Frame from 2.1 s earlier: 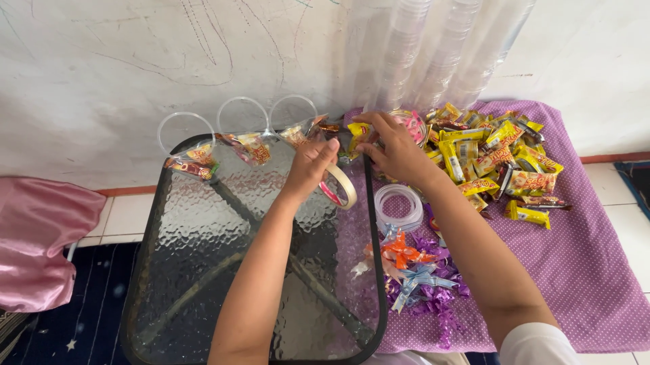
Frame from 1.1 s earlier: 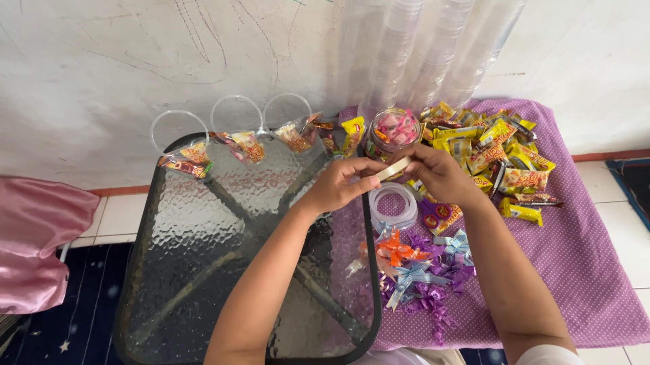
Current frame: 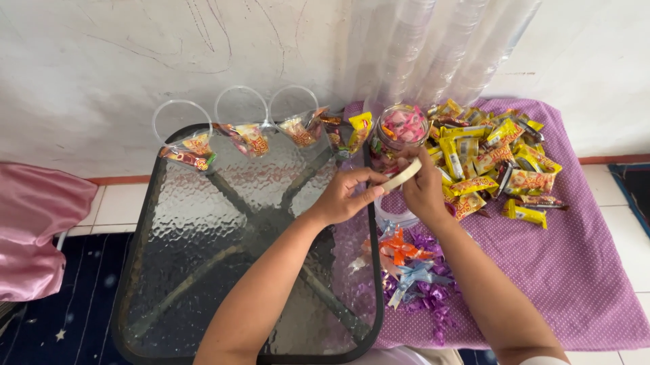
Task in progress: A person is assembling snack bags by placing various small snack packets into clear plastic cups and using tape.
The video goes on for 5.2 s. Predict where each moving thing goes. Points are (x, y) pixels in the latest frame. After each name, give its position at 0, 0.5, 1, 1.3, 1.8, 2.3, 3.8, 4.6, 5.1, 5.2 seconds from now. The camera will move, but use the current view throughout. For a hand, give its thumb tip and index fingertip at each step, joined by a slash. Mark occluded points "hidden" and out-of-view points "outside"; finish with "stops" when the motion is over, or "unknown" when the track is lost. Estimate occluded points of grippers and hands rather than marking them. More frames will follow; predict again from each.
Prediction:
roll of clear tape: (400, 176) (404, 185) (404, 186) (402, 185) (405, 186) (407, 186) (409, 185) (408, 184) (381, 186) (378, 185)
left hand: (384, 192)/(391, 185) (386, 202)/(400, 190) (389, 206)/(396, 195) (390, 204)/(390, 201) (390, 202)/(396, 201) (390, 202)/(394, 202) (391, 199)/(400, 196) (390, 197)/(393, 196) (385, 188)/(390, 174) (380, 186)/(383, 173)
right hand: (403, 158)/(400, 155) (391, 168)/(390, 164) (391, 169)/(390, 166) (392, 170)/(393, 166) (394, 168)/(393, 167) (398, 168)/(397, 164) (404, 166)/(404, 163) (406, 165)/(405, 162) (389, 195)/(390, 182) (391, 189)/(385, 180)

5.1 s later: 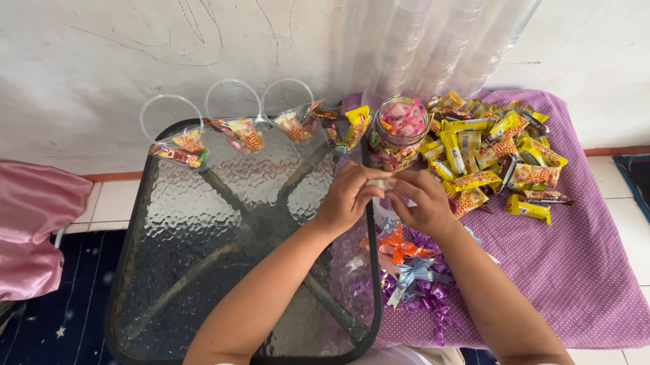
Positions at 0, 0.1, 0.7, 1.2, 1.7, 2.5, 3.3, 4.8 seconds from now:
roll of clear tape: (382, 185) (378, 183) (398, 173) (392, 179) (384, 183) (383, 194) (382, 191) (380, 189)
left hand: (386, 187)/(392, 172) (381, 184)/(383, 171) (382, 183)/(387, 175) (385, 188)/(388, 178) (380, 185)/(380, 187) (387, 191)/(379, 197) (381, 194)/(384, 181) (377, 196)/(382, 185)
right hand: (390, 193)/(391, 180) (392, 186)/(386, 178) (425, 162)/(415, 155) (409, 167)/(399, 168) (397, 180)/(388, 170) (398, 198)/(390, 198) (393, 196)/(385, 192) (394, 200)/(385, 199)

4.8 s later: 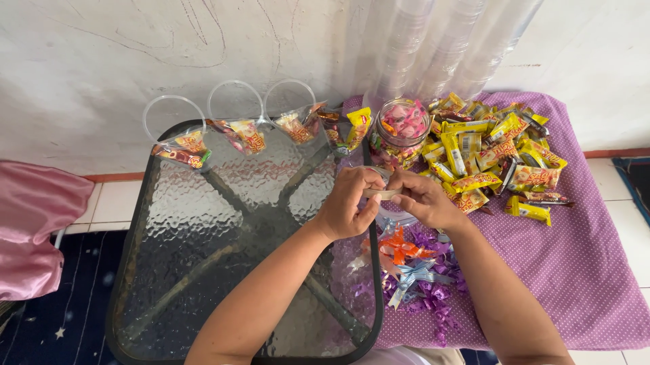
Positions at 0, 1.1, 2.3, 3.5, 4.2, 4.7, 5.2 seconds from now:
roll of clear tape: (381, 189) (381, 187) (378, 173) (385, 191) (383, 186) (381, 188) (386, 190)
left hand: (378, 195)/(383, 184) (381, 195)/(385, 184) (398, 202)/(394, 182) (383, 183)/(389, 178) (380, 181)/(387, 175) (379, 182)/(387, 176) (387, 186)/(390, 176)
right hand: (394, 200)/(386, 199) (399, 198)/(386, 197) (393, 185)/(397, 171) (390, 192)/(402, 195) (388, 194)/(394, 184) (394, 190)/(395, 189) (401, 189)/(401, 193)

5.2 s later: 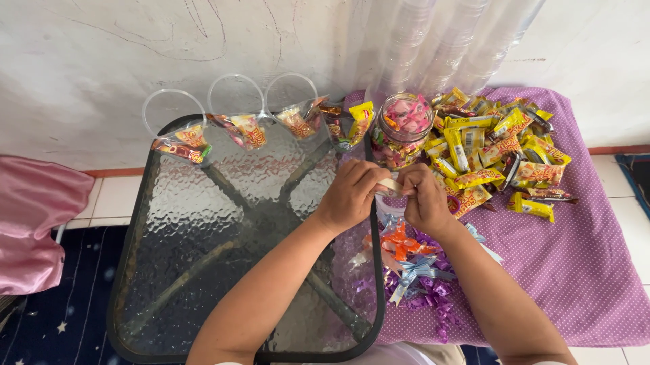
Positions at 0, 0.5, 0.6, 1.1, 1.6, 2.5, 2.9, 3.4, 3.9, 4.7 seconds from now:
roll of clear tape: (388, 187) (384, 184) (383, 184) (385, 186) (385, 185) (383, 181) (380, 185) (380, 186) (401, 174) (397, 172)
left hand: (389, 182)/(392, 172) (381, 177)/(388, 169) (383, 178)/(389, 169) (387, 181)/(393, 171) (378, 176)/(383, 169) (382, 175)/(386, 167) (374, 170)/(381, 161) (362, 169)/(375, 168) (401, 207)/(399, 176) (400, 185)/(395, 202)
right hand: (403, 185)/(403, 189) (397, 190)/(400, 181) (399, 190)/(401, 181) (398, 187)/(400, 186) (413, 175)/(412, 173) (401, 176)/(398, 175) (404, 178)/(403, 174) (410, 170)/(409, 166) (416, 149)/(418, 150) (415, 137)/(418, 138)

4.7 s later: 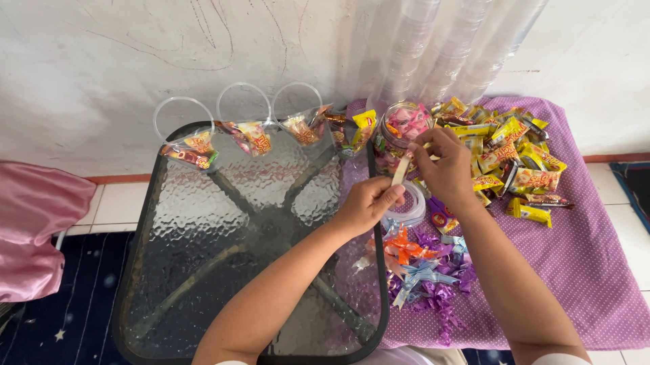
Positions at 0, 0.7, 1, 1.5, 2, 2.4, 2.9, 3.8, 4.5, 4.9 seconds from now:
roll of clear tape: (399, 177) (387, 210) (391, 210) (389, 208) stops
purple-handled scissors: (438, 213) (438, 213) (438, 213) (438, 213) (438, 213) (438, 213) (438, 213) (440, 214) (449, 194) (435, 182)
left hand: (402, 189)/(397, 206) (403, 184)/(401, 182) (404, 186)/(399, 181) (402, 183)/(397, 178) stops
right hand: (416, 144)/(419, 145) (400, 150)/(404, 151) (401, 157)/(406, 155) (399, 154)/(405, 154) (404, 149)/(411, 149) (406, 148)/(415, 148) (436, 142)/(440, 135) (443, 226)/(448, 213) (457, 210)/(442, 200) (444, 193)/(430, 183)

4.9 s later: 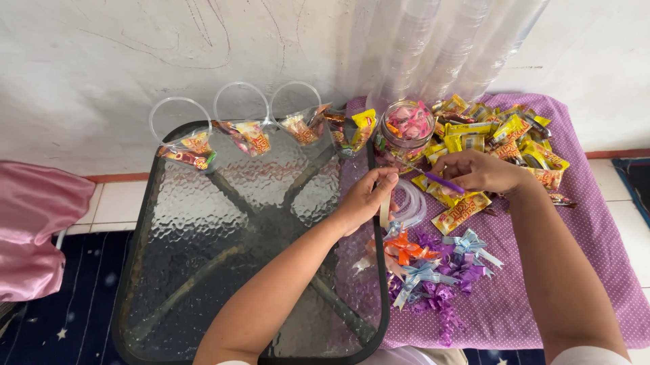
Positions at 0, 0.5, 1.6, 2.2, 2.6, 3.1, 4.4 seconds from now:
roll of clear tape: (385, 205) (385, 205) (384, 207) (388, 209) (389, 210) (406, 221) (411, 219)
purple-handled scissors: (437, 179) (436, 178) (442, 188) (441, 214) stops
left hand: (396, 176)/(397, 172) (396, 176)/(397, 172) (395, 177)/(398, 173) (399, 183)/(400, 176) (402, 186)/(402, 178) (417, 202)/(420, 190) (417, 203)/(417, 183)
right hand: (445, 191)/(431, 179) (445, 189)/(432, 179) (451, 206)/(449, 196) (424, 177)/(424, 171) (407, 175)/(409, 172) (424, 144)/(427, 143) (426, 136)/(427, 128)

